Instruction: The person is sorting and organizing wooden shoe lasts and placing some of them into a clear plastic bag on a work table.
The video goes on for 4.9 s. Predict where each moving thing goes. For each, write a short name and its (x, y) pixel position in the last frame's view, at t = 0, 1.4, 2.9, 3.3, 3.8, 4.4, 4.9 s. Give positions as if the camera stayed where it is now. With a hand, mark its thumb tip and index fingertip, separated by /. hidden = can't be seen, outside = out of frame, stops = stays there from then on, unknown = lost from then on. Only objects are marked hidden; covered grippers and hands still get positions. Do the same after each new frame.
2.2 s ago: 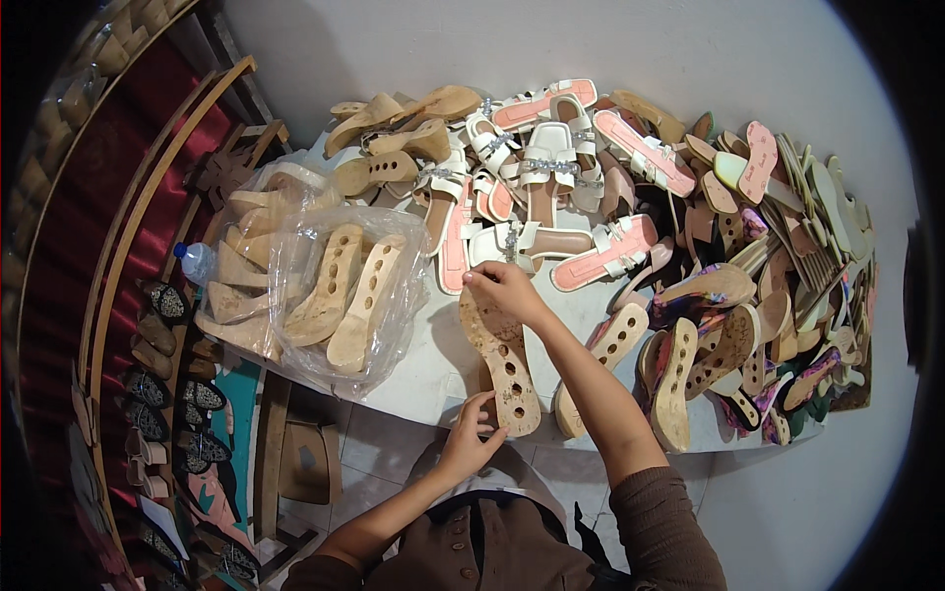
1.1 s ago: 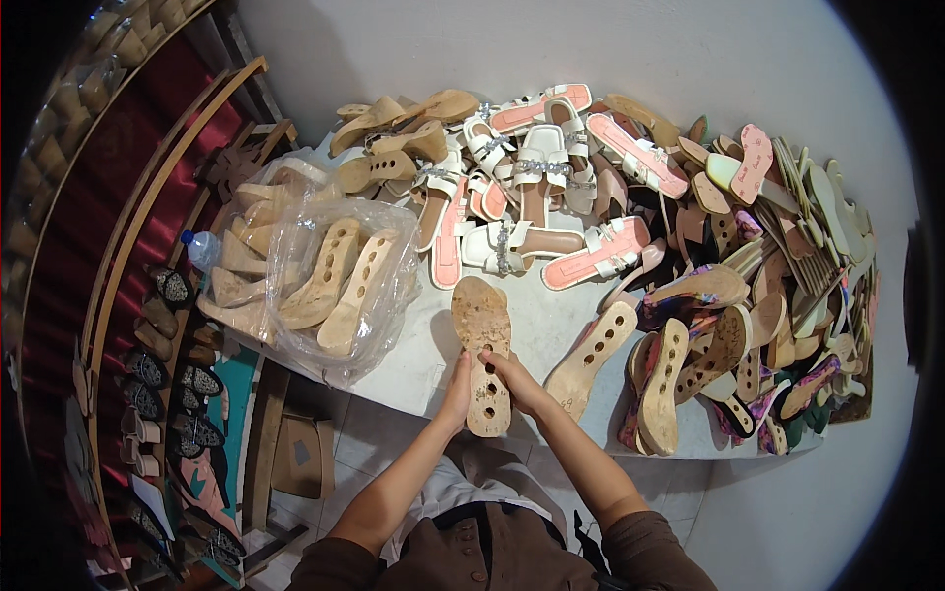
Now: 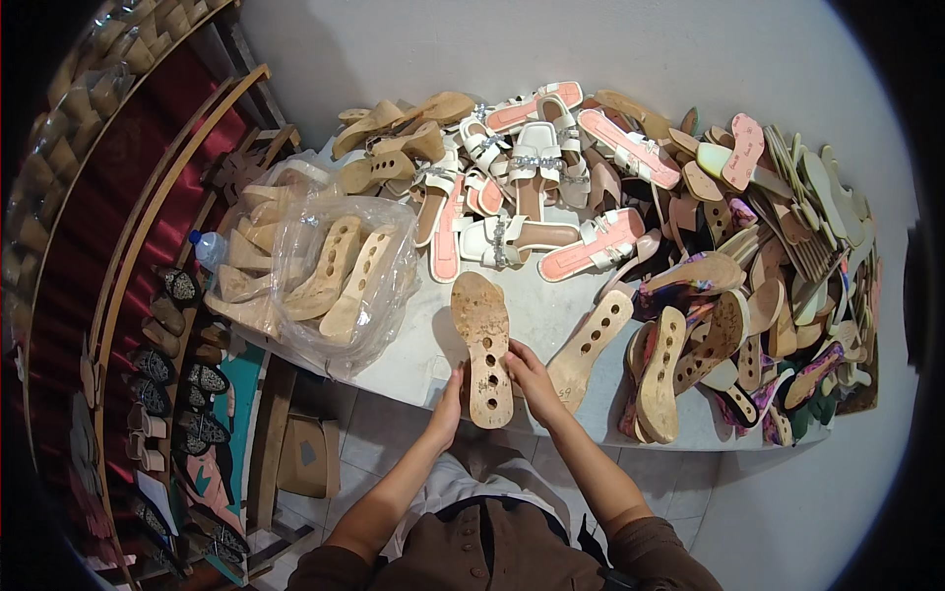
stacked pair of speckled wooden soles: (484, 349) (491, 348) (413, 262) (328, 258) (351, 237) (339, 241) (340, 241)
clear plastic bag of wooden soles: (343, 285) (343, 285) (343, 285) (367, 286) (359, 291) stops
left hand: (453, 370)/(464, 364) (478, 366)/(473, 352) (309, 268)/(293, 254) (291, 280)/(289, 281) (294, 285)/(297, 283) (290, 283)/(292, 280) (301, 214)/(307, 209)
right hand: (511, 353)/(508, 339) (503, 352)/(512, 335) (428, 229)/(400, 238) (336, 228)/(322, 244) (357, 215)/(346, 223) (336, 223)/(347, 232) (359, 215)/(380, 223)

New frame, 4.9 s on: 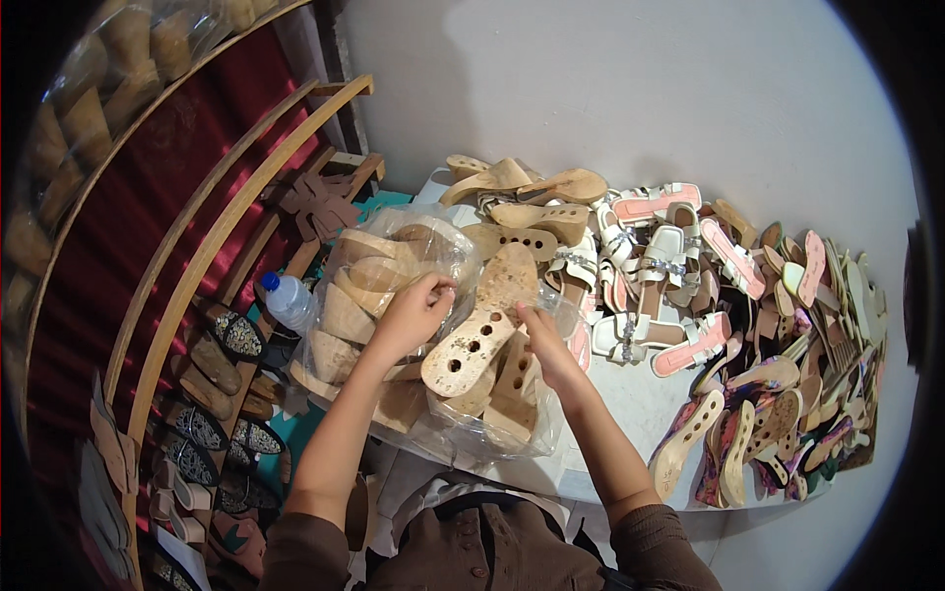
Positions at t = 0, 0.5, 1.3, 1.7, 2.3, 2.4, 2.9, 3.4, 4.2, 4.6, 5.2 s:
left hand: (452, 294)/(452, 285) (472, 294)/(474, 278) (461, 305)/(465, 295) (468, 286)/(467, 279) (469, 304)/(471, 299) (473, 305)/(472, 303) (494, 278)/(483, 279) (485, 252)/(478, 257) (428, 365)/(426, 368) (443, 409)/(432, 417) (411, 381)/(410, 410)
right hand: (519, 306)/(522, 309) (503, 294)/(518, 287) (490, 291)/(497, 281) (521, 280)/(520, 263) (499, 288)/(509, 262) (507, 291)/(514, 264) (512, 290)/(517, 264) (501, 296)/(507, 266) (498, 322)/(505, 306) (477, 332)/(506, 301) (464, 325)/(515, 289)

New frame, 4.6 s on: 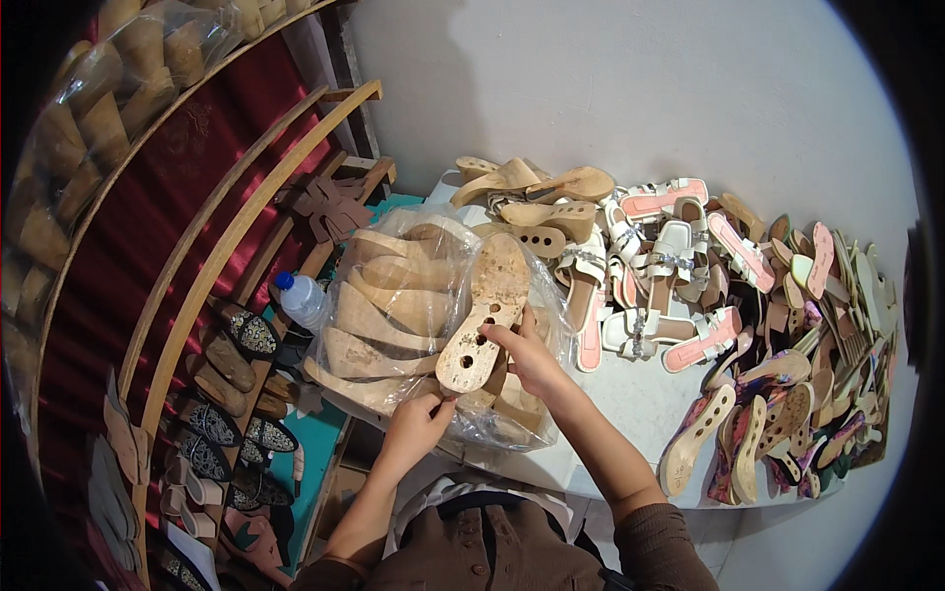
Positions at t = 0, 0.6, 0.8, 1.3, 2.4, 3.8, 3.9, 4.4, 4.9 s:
stacked pair of speckled wooden soles: (486, 315) (475, 310) (467, 312) (476, 312) stops
darker wooden wedge sole: (523, 239) (523, 239) (523, 239) (523, 239) (523, 239) (516, 236) (515, 237) (570, 224) (645, 330)
pale wooden wedge sole: (549, 217) (549, 217) (549, 217) (549, 217) (549, 217) (561, 209) (559, 208) (614, 207) (689, 331)
left hand: (452, 403)/(441, 411) (420, 375)/(418, 403) (392, 367)/(391, 395) (447, 305)/(436, 282) (481, 327)/(459, 284) (553, 243)/(518, 234) (550, 243)/(519, 234) (595, 256)/(571, 234) (644, 398)/(650, 366)
right hand: (484, 326)/(513, 296) (471, 320)/(522, 285) (482, 308)/(518, 285) (532, 281)/(537, 269) (523, 303)/(525, 291) (569, 241)/(569, 207) (565, 238)/(566, 212) (603, 244)/(609, 224) (659, 385)/(673, 368)

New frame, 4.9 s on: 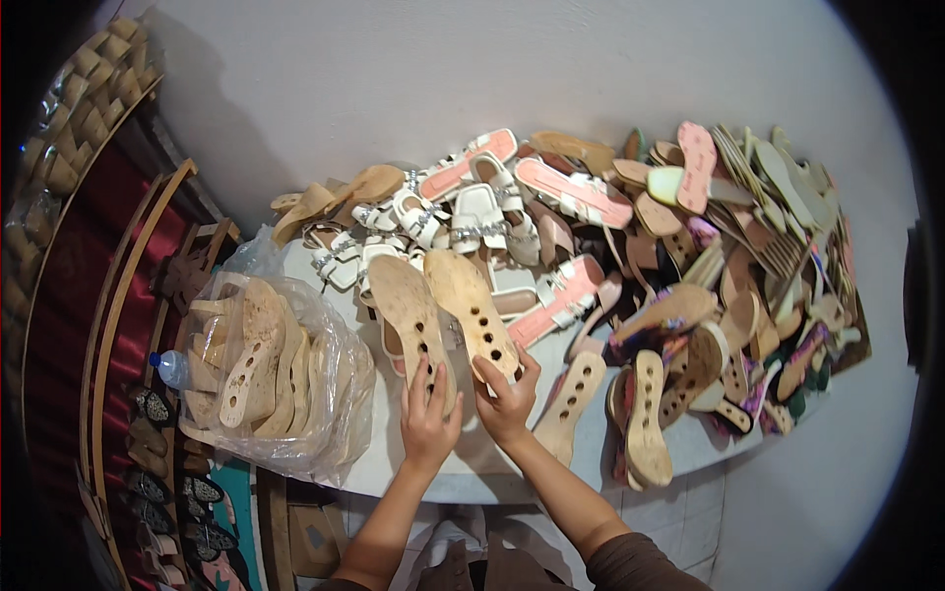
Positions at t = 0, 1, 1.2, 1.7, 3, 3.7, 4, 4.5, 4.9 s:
darker wooden wedge sole: (412, 328) (427, 444) (437, 430) (451, 431) (427, 407) (415, 421) stops
pale wooden wedge sole: (472, 315) (474, 450) (489, 432) (508, 416) (475, 400) (463, 420) stops
left hand: (457, 396)/(441, 364) (447, 487)/(420, 453) (458, 476)/(432, 443) (479, 484)/(435, 436) (429, 447)/(425, 420) (331, 458)/(325, 432) (328, 465)/(325, 442) (307, 442)/(300, 415) (297, 441)/(289, 420)
right hand: (480, 377)/(479, 358) (467, 490)/(483, 467) (485, 473)/(493, 453) (491, 465)/(507, 428) (457, 452)/(469, 413) (345, 395)/(335, 398) (341, 415)/(318, 419) (343, 425)/(318, 426) (354, 418)/(318, 442)

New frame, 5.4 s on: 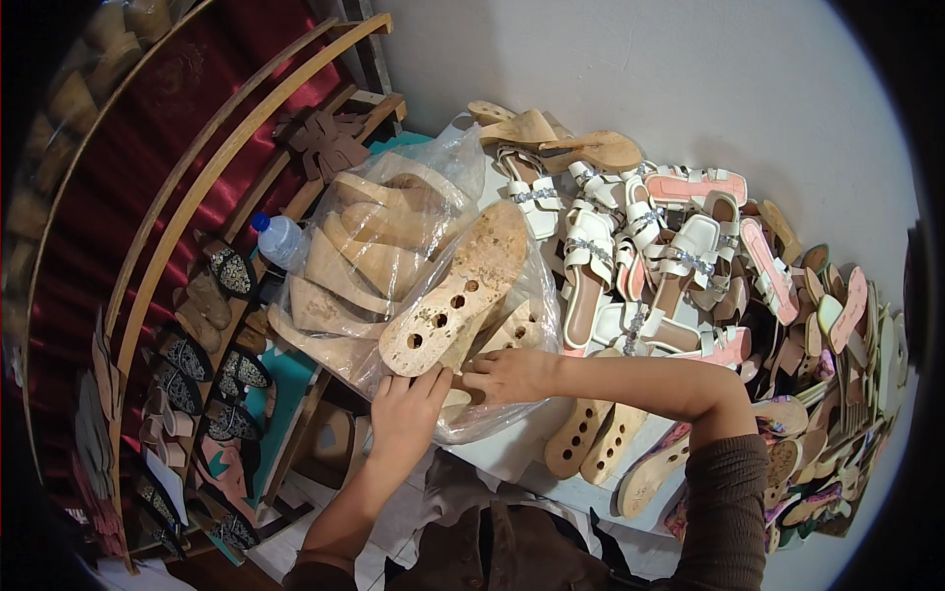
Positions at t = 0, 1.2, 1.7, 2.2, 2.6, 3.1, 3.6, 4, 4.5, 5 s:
darker wooden wedge sole: (580, 426) (580, 426) (580, 426) (580, 426) (580, 426) (581, 404) (574, 401) (572, 400) (566, 414) (561, 432)
pale wooden wedge sole: (616, 436) (616, 436) (616, 436) (616, 436) (616, 436) (614, 421) (610, 416) (628, 423) (626, 395) (604, 406)
left hand: (438, 397)/(444, 371) (435, 392)/(446, 365) (441, 395)/(448, 366) (467, 398)/(472, 375) (542, 421)/(560, 402) (565, 424)/(571, 396) (563, 421)/(564, 397) (565, 422)/(564, 397) (567, 404)/(561, 384) (574, 394)/(570, 394)
right hand: (492, 392)/(454, 410) (526, 337)/(507, 326) (519, 330)/(495, 314) (528, 327)/(520, 323) (599, 344)/(582, 325) (633, 410)/(648, 394) (609, 431)/(597, 405) (629, 430)/(618, 417) (612, 424)/(638, 396) (584, 391)/(615, 404)

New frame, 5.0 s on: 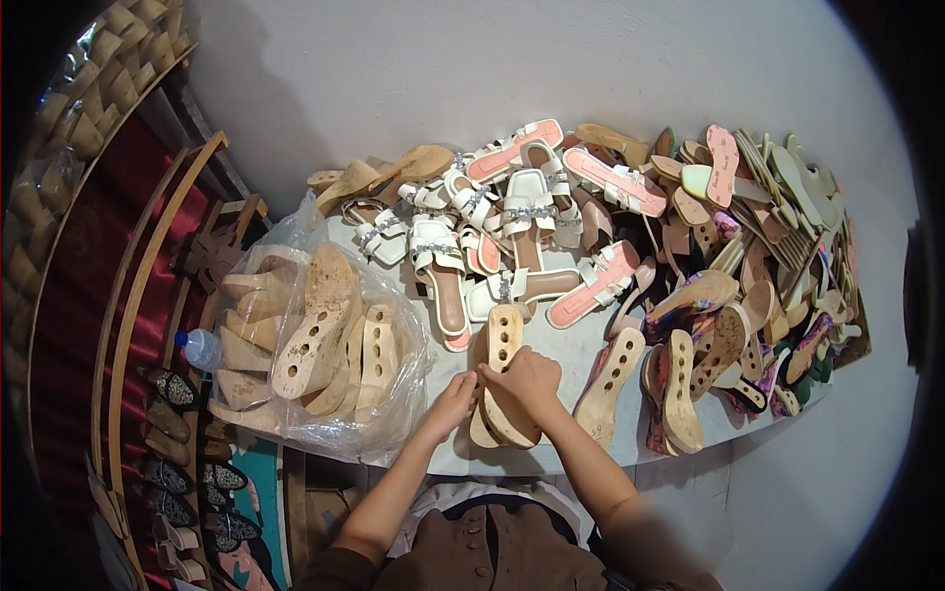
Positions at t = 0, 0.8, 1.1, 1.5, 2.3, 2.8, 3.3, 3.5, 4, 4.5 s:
clear plastic bag of wooden soles: (351, 359) (351, 359) (351, 359) (346, 366) (347, 373) (338, 378) (309, 378) (312, 376) (330, 354) (331, 349)
darker wooden wedge sole: (486, 414) (470, 398) (457, 365) (389, 378) (376, 370) (368, 395) hidden hidden hidden hidden
pale wooden wedge sole: (506, 372) (489, 387) (503, 348) (408, 335) (379, 308) (378, 344) (384, 336) (363, 327) (361, 345) (359, 352)
left hand: (474, 375)/(479, 379) (476, 406)/(475, 387) (414, 428)/(407, 384) (362, 445)/(360, 436) (374, 450)/(377, 438) (365, 456)/(371, 442) (350, 435)/(345, 423) (366, 386)/(351, 344) (383, 347)/(362, 297) (379, 350)/(361, 299)
right hand: (482, 368)/(522, 367) (478, 392)/(518, 355) (504, 342)/(476, 332) (409, 317)/(390, 324) (372, 301)/(362, 321) (363, 339)/(372, 328) (373, 339)/(399, 298) (379, 322)/(386, 298) (407, 266)/(417, 264) (401, 273)/(400, 280)

